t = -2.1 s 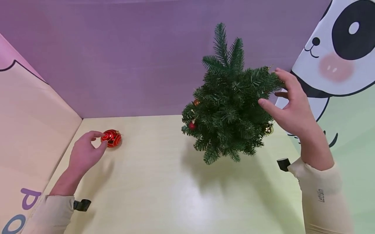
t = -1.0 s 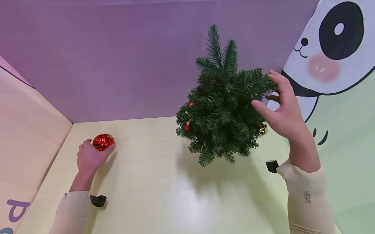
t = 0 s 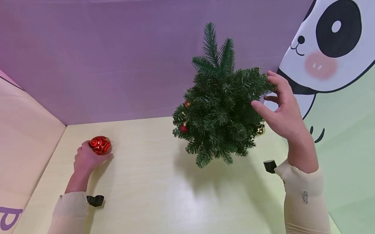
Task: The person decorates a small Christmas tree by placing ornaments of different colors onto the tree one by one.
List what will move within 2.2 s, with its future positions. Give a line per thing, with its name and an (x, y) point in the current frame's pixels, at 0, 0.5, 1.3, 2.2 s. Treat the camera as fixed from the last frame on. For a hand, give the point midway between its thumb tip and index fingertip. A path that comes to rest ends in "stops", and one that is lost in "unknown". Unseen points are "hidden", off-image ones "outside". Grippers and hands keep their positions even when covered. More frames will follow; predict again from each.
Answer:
large red bauble with gold swirls: (100, 146) (100, 145) (104, 146) (127, 160)
left hand: (97, 147) (98, 146) (103, 146) (124, 159)

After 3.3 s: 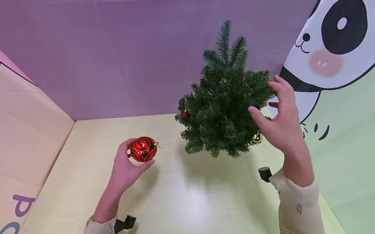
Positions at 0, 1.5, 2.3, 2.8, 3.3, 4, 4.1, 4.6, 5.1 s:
large red bauble with gold swirls: (144, 150) (153, 155) (161, 151) (166, 146) (170, 140) (177, 129) (177, 129) (181, 129) (182, 130)
small green Christmas tree: (224, 106) (229, 107) (227, 107) (232, 106) stops
left hand: (141, 149) (151, 154) (159, 150) (164, 147) (168, 140) (176, 130) (177, 129) (180, 130) (181, 132)
right hand: (252, 98) (252, 97) (252, 96) (254, 99) (251, 105) (214, 129) (210, 129) (201, 126) (199, 128)

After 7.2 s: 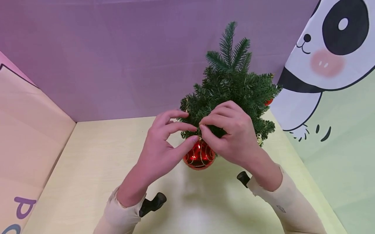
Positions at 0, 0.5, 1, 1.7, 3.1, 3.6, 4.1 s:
left hand: (191, 135) (193, 132) (197, 131) (200, 131) (197, 138) (198, 135) (197, 133)
right hand: (196, 125) (199, 125) (202, 127) (204, 128) (205, 129) (198, 138) (201, 135)

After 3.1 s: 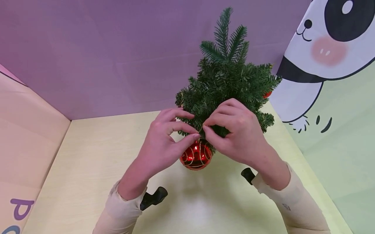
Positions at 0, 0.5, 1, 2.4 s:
large red bauble with gold swirls: (196, 154) (192, 152) (198, 153) (206, 137)
left hand: (192, 135) (193, 132) (192, 131) (194, 107)
right hand: (200, 126) (193, 135) (196, 132) (204, 104)

